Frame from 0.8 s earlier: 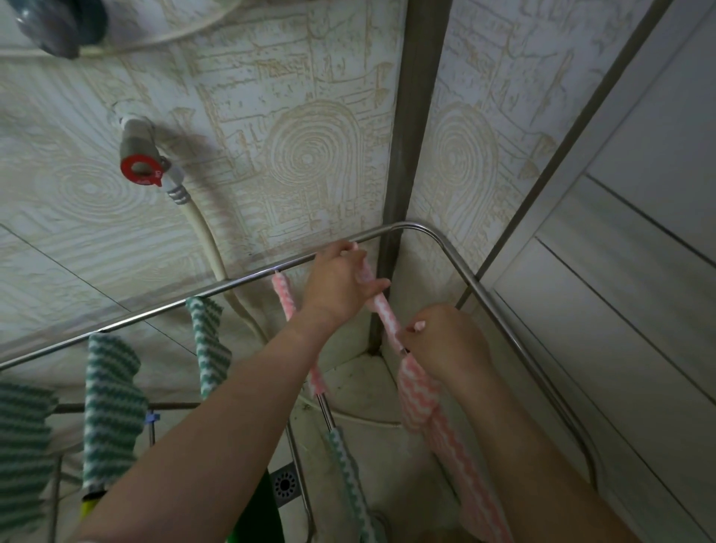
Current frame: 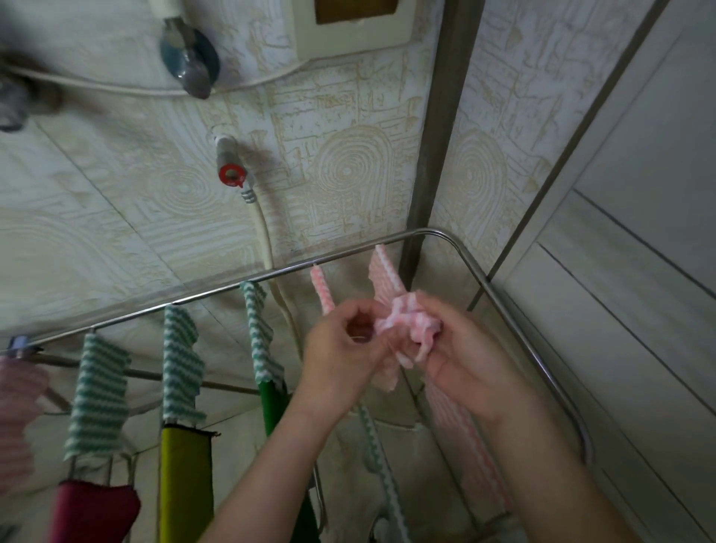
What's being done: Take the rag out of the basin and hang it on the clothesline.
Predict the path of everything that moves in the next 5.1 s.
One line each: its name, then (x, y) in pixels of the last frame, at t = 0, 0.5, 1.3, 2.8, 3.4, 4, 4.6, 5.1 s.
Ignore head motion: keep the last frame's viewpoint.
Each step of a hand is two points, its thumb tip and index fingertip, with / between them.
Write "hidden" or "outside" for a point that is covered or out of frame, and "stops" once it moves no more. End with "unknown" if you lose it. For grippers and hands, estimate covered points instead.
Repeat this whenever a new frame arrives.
pink and white striped rag: (409, 324) (171, 462) outside hidden outside outside outside outside
left hand: (406, 330)/(393, 317) (111, 438)/(160, 432) outside unknown
right hand: (409, 297)/(390, 308) (175, 395)/(173, 396) outside outside outside outside outside outside

